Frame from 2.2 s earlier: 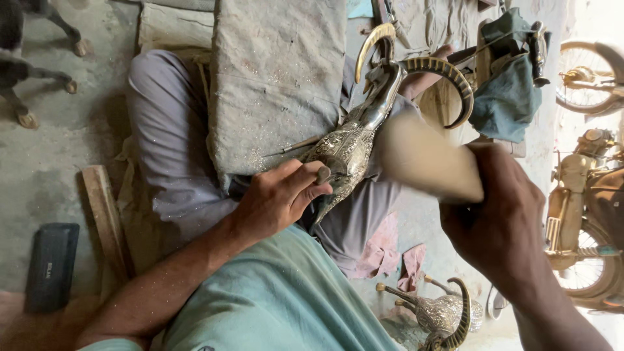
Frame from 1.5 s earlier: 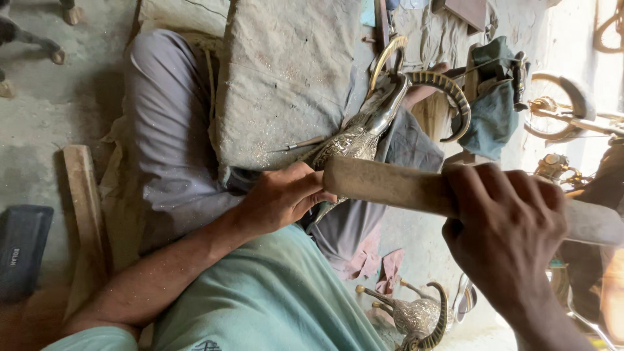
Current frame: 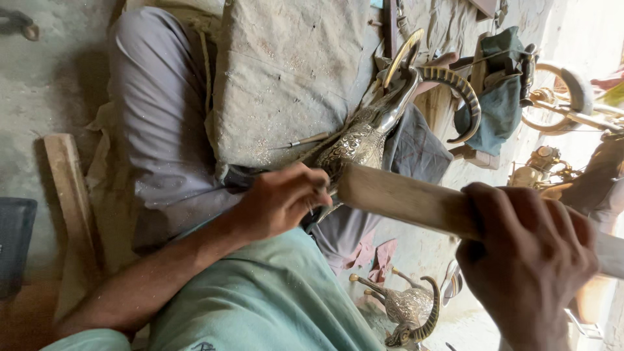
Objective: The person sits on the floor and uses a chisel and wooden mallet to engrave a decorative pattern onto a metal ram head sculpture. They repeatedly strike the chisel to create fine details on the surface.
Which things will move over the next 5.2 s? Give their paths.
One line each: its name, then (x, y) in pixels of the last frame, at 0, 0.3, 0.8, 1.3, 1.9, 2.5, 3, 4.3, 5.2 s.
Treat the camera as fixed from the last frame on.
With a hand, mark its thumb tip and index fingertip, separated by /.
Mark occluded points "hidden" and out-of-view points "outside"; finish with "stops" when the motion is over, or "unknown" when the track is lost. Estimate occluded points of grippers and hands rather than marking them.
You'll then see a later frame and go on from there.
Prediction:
wooden mallet: (468, 214) (483, 179) (482, 180) (518, 164) (501, 180) (527, 161) (514, 186) (545, 194) (529, 197)
metal chisel: (316, 195) (300, 130) (371, 144) (371, 151) (372, 159) (370, 166) (368, 162) (359, 159) (355, 173)
engraved metal ram sculpture: (369, 135) (367, 132) (370, 109) (368, 110) (367, 110) (365, 114) (360, 115) (368, 113) (373, 114)
left hand: (327, 195)/(324, 183) (315, 151)/(304, 141) (364, 169)/(379, 138) (358, 170)/(377, 152) (359, 173)/(375, 155) (358, 178)/(372, 159) (358, 183)/(371, 159) (352, 189)/(363, 159) (345, 191)/(358, 171)
right hand: (481, 215)/(483, 202) (427, 195)/(435, 198) (429, 197)/(455, 176) (477, 166)/(492, 138) (491, 174)/(506, 155) (498, 186)/(516, 160) (502, 181)/(512, 167) (500, 187)/(500, 169) (495, 191)/(516, 164)

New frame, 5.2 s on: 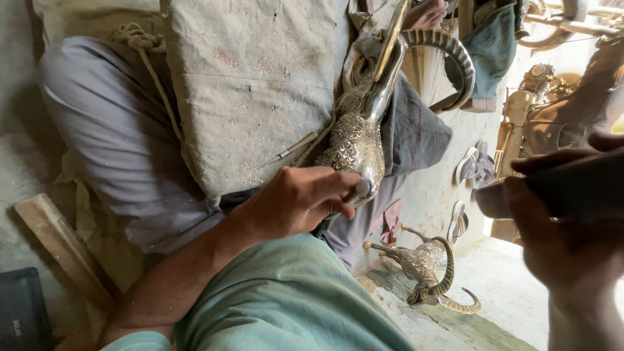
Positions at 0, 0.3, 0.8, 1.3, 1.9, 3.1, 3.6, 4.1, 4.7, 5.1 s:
wooden mallet: (561, 190) (576, 184) (584, 198) (446, 222) (452, 177) (460, 150) (455, 165) (448, 170) (446, 172) (446, 182)
metal chisel: (358, 189) (355, 195) (347, 197) (299, 203) (401, 147) (401, 159) (396, 157) (383, 174) (373, 174) (367, 177)
engraved metal ram sculpture: (363, 125) (363, 121) (372, 118) (405, 116) (437, 121) (430, 119) (430, 113) (426, 113) (423, 115) (419, 117)
left hand: (351, 209)/(361, 189) (353, 211)/(361, 189) (348, 214)/(356, 190) (321, 201)/(317, 189) (408, 172)/(400, 136) (400, 179)/(405, 147) (397, 179)/(398, 150) (389, 181)/(388, 150) (377, 184)/(374, 162) (374, 186)/(372, 163)
right hand: (519, 183)/(541, 154) (503, 182)/(529, 157) (509, 179)/(530, 167) (478, 193)/(499, 180) (421, 207)/(436, 192) (479, 181)/(493, 145) (476, 192)/(492, 151) (476, 195)/(489, 151) (478, 195)/(487, 157) (481, 201)/(498, 154)

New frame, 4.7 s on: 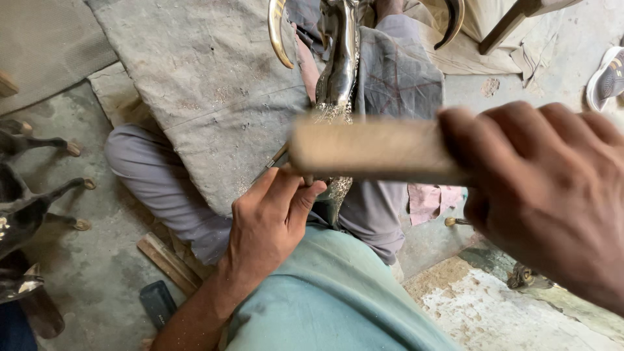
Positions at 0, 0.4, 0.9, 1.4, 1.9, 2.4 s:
wooden mallet: (409, 151) (399, 167) (406, 177) (411, 171) (427, 175) (447, 171)
metal chisel: (308, 179) (306, 184) (304, 189) (301, 194) (306, 189) (280, 186)
engraved metal ram sculpture: (335, 100) (331, 105) (314, 113) (305, 117) (302, 121) (304, 124)
left hand: (317, 188)/(306, 168) (312, 192)/(303, 169) (306, 193)/(298, 174) (312, 201)/(301, 172) (314, 205)/(305, 180) (294, 194)/(289, 183)
right hand: (475, 167)/(457, 116) (472, 177)/(452, 114) (476, 199)/(452, 129) (459, 180)/(438, 132) (466, 177)/(437, 130) (488, 166)/(482, 123)

